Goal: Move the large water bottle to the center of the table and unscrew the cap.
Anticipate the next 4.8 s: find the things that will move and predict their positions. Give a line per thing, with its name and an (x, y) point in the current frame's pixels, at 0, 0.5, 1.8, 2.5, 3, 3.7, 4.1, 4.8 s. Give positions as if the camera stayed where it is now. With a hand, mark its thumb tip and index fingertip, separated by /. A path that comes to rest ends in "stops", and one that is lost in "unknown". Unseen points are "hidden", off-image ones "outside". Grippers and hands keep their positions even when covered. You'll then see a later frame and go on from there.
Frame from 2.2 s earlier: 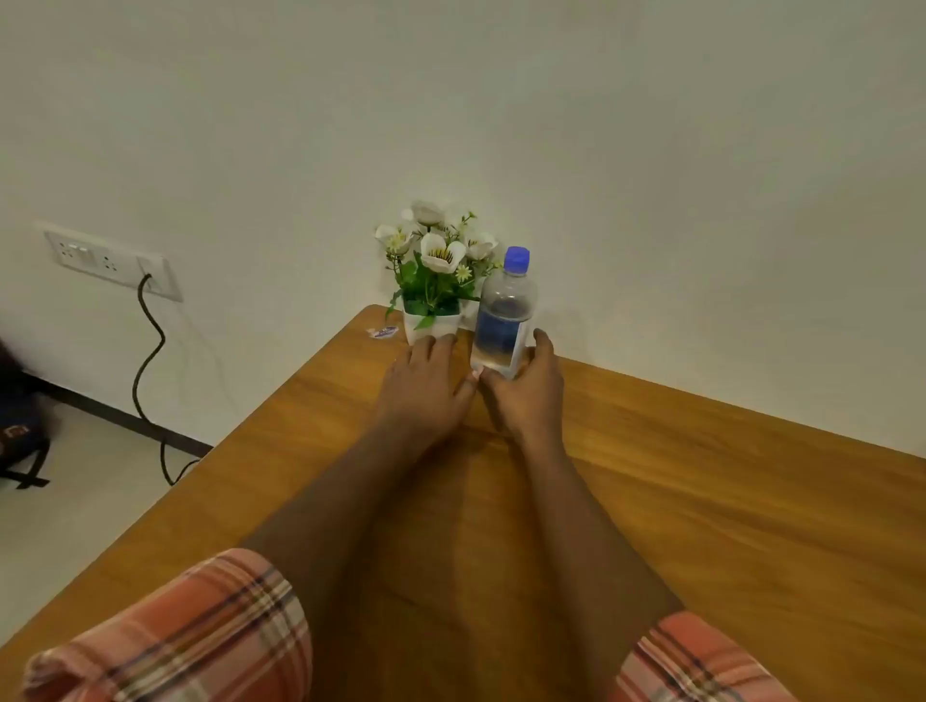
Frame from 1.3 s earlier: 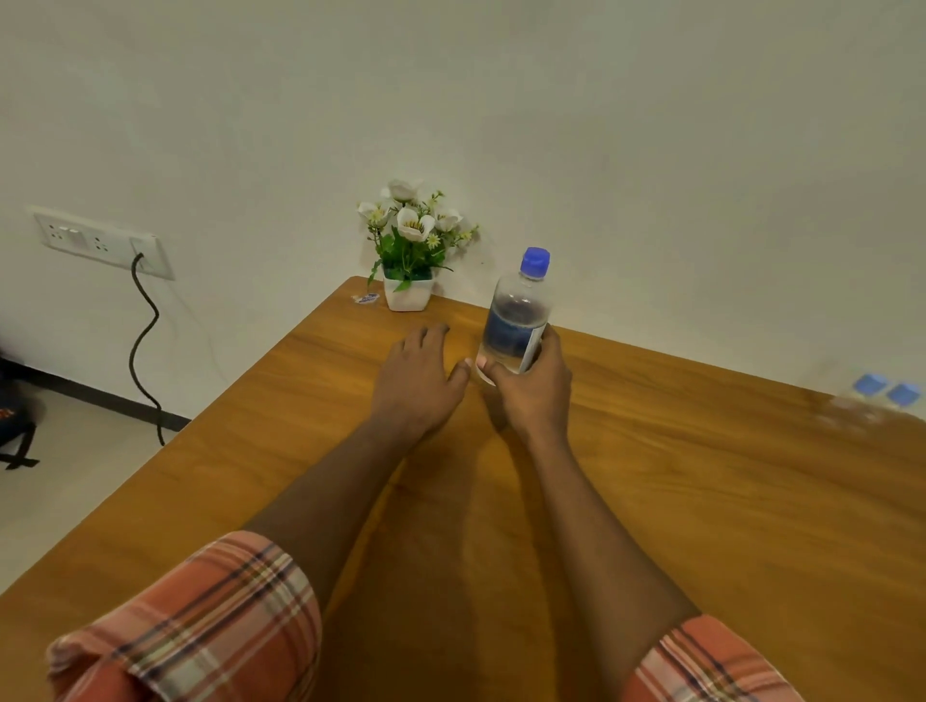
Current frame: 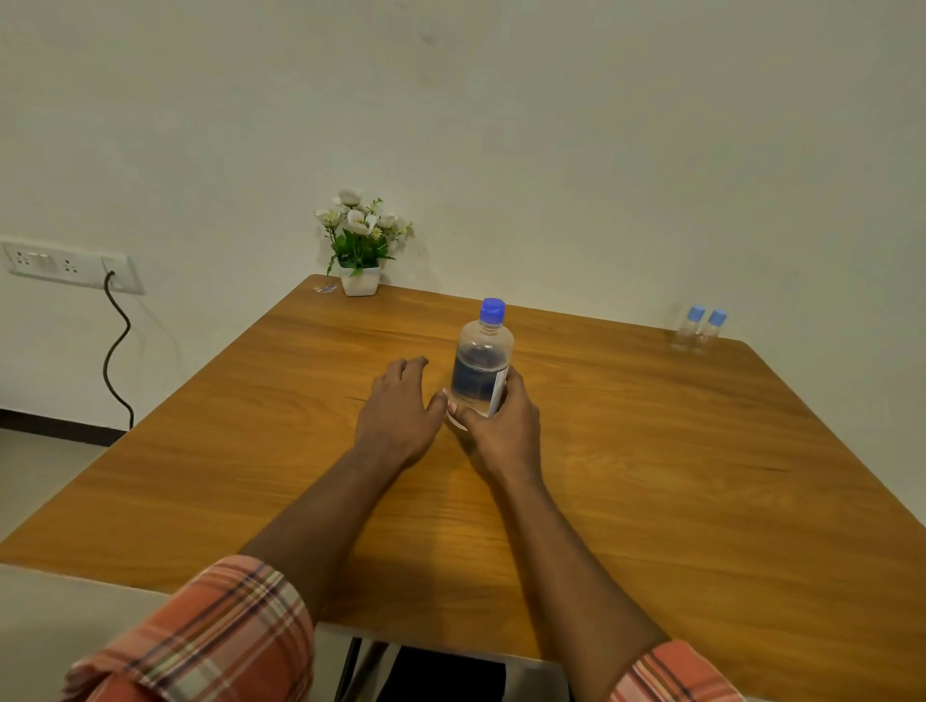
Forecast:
dark blue bottle cap: (492, 310) (484, 313) (484, 314) (484, 312) (508, 321) (520, 369) (509, 409) (504, 413)
left hand: (446, 385)/(423, 349) (441, 388)/(420, 355) (484, 405)/(452, 358) (483, 405)/(450, 358) (485, 405)/(454, 360) (485, 413)/(455, 364) (484, 415)/(454, 367) (469, 456)/(431, 395)
right hand: (443, 398)/(487, 361) (440, 404)/(481, 363) (488, 324)/(469, 292) (482, 320)/(475, 307) (501, 330)/(503, 308) (513, 379)/(532, 345) (503, 420)/(522, 377) (504, 437)/(531, 381)

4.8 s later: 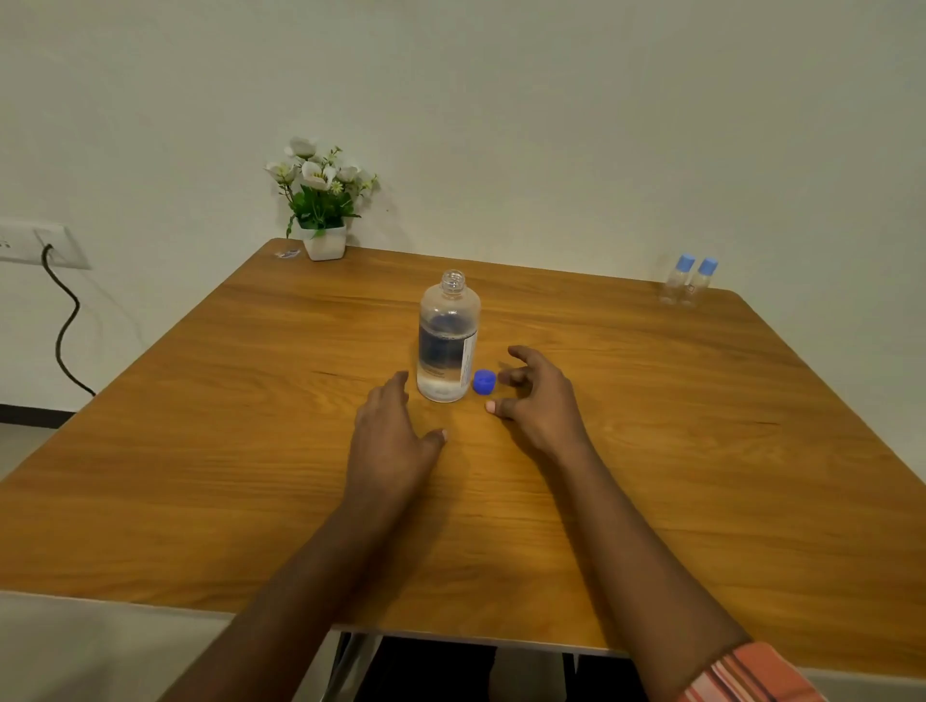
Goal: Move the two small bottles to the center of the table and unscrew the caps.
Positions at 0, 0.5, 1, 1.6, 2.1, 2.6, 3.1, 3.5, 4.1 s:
small clear bottle: (696, 287) (696, 287) (696, 287) (696, 287) (697, 283) (668, 318) (573, 379) (556, 390) (538, 398)
small light blue cap: (708, 266) (708, 266) (708, 266) (708, 266) (706, 264) (681, 296) (587, 349) (569, 359) (573, 384)
left hand: (447, 428)/(403, 366) (574, 415)/(569, 369) (616, 355)/(613, 327) (644, 313)/(635, 291) (646, 308)/(637, 287) (635, 343)/(627, 319) (551, 411)/(547, 359) (558, 424)/(554, 373) (529, 418)/(538, 379)
right hand: (484, 406)/(511, 345) (581, 397)/(596, 362) (672, 345)/(686, 329) (695, 296)/(710, 287) (690, 290)/(702, 284) (654, 324)/(672, 317) (558, 389)/(578, 375) (544, 405)/(559, 392) (570, 372)/(577, 364)

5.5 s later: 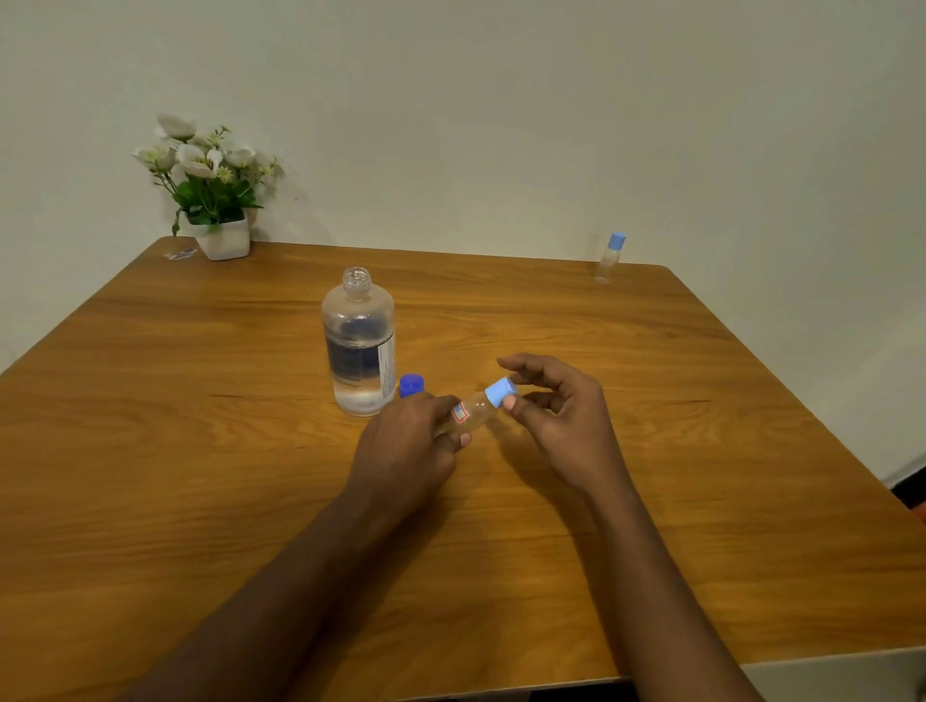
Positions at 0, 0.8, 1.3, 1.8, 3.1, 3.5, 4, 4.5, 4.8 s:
small clear bottle: (467, 414) (468, 419) (434, 435) (410, 432) (291, 463) stops
small light blue cap: (501, 391) (505, 402) (471, 417) (464, 418) (346, 472) stops
left hand: (470, 428)/(468, 407) (469, 429)/(469, 402) (427, 450)/(434, 428) (401, 452)/(401, 429) (381, 550)/(376, 517) (574, 393)/(570, 366) (560, 312)/(555, 294) (561, 287)/(554, 272) (564, 293)/(558, 275)
right hand: (500, 398)/(500, 361) (498, 407)/(496, 388) (470, 433)/(464, 383) (464, 440)/(450, 400) (434, 469)/(448, 402) (592, 370)/(609, 347) (607, 298)/(630, 280) (592, 266)/(615, 257) (597, 279)/(607, 275)

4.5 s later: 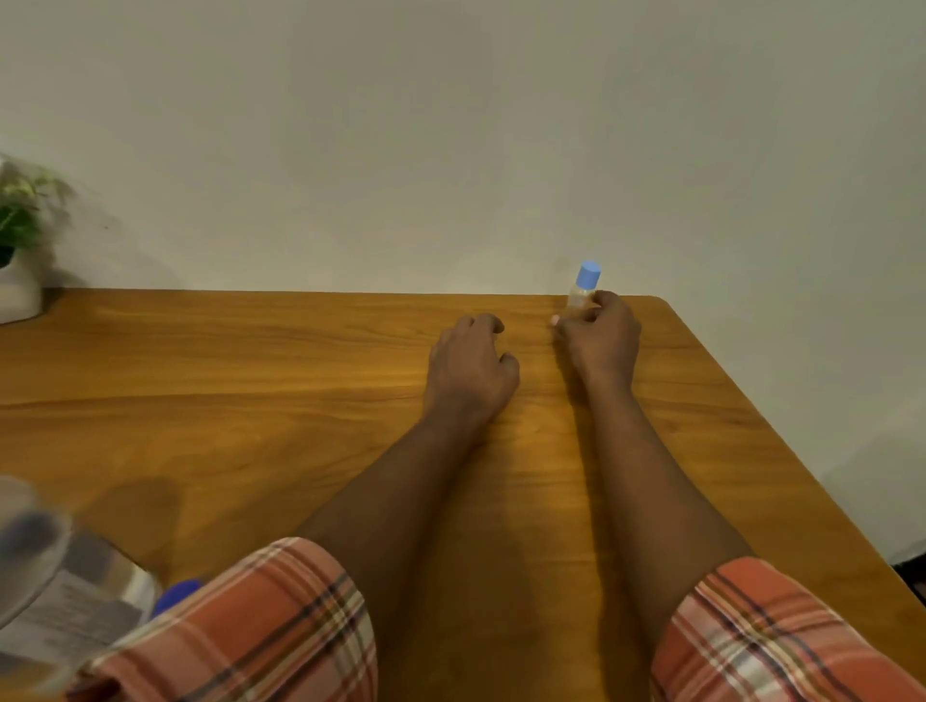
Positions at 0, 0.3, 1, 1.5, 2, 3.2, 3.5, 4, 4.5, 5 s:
small clear bottle: (577, 304) (576, 334) outside outside outside outside outside outside hidden outside
small light blue cap: (587, 275) (588, 301) outside outside outside outside outside outside outside outside
left hand: (507, 351)/(499, 325) (506, 367)/(500, 335) outside/(303, 665) outside outside outside outside outside unknown
right hand: (557, 311)/(591, 295) (560, 338)/(575, 330) outside outside outside outside outside outside outside outside

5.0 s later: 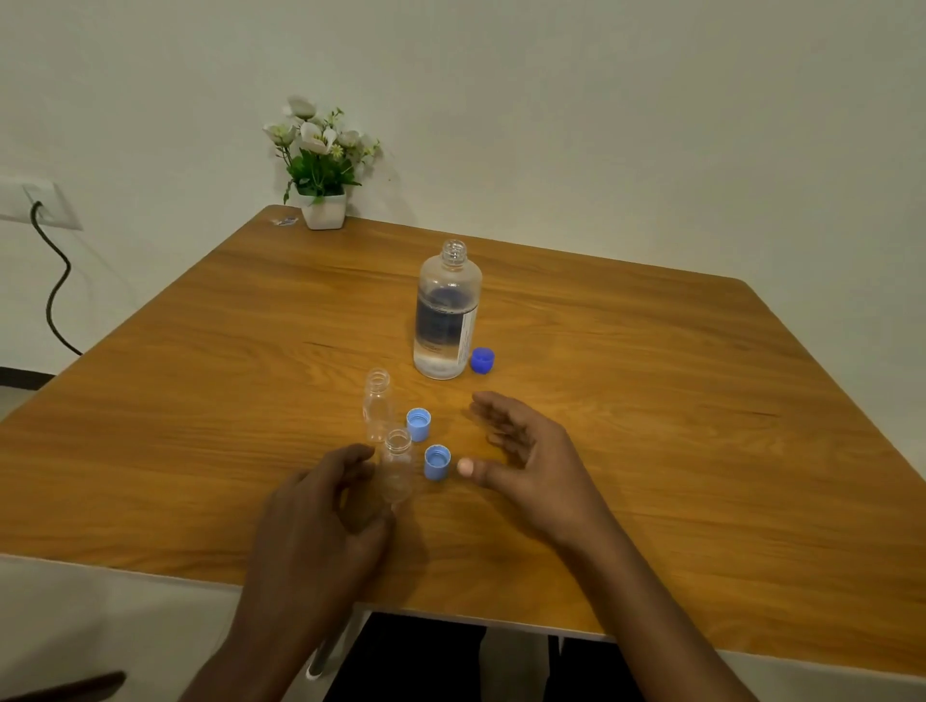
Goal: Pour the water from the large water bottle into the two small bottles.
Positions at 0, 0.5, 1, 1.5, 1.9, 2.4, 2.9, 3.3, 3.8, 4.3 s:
large clear water bottle with dark label: (447, 316) (444, 314) (447, 311) (454, 338) (516, 376) (585, 360) (593, 335) (584, 335) stops
small clear bottle: (396, 466) (398, 468) (398, 468) (397, 468) (456, 454) (504, 355) (512, 347) (509, 347) (507, 352) (505, 355)
left hand: (394, 517)/(378, 449) (406, 508)/(378, 439) (416, 497)/(384, 437) (418, 491)/(388, 440) (470, 482)/(461, 448) (512, 372)/(505, 339) (510, 366)/(505, 328) (507, 359)/(503, 318) (504, 367)/(508, 338) (504, 370)/(508, 334)
right hand: (455, 466)/(471, 392) (433, 339)/(492, 276) (412, 328)/(467, 270) (419, 351)/(468, 292) (484, 394)/(535, 322) (552, 373)/(602, 310) (581, 373)/(607, 290) (579, 369)/(592, 285) (583, 372)/(587, 290) (586, 374)/(586, 293)

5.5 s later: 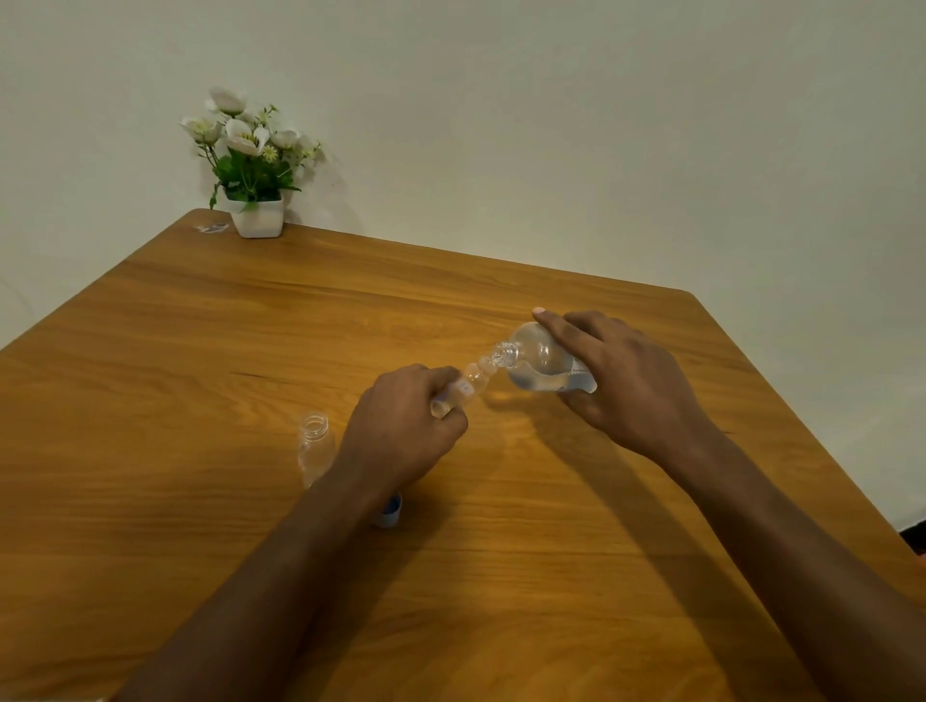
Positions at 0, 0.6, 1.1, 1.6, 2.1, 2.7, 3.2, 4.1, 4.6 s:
right hand: (558, 391)/(543, 310) (558, 388)/(541, 306) (559, 388)/(541, 305) (559, 386)/(541, 306) (561, 385)/(540, 304) (563, 383)/(541, 302) (562, 382)/(541, 302) (539, 402)/(545, 307) (515, 390)/(564, 307)

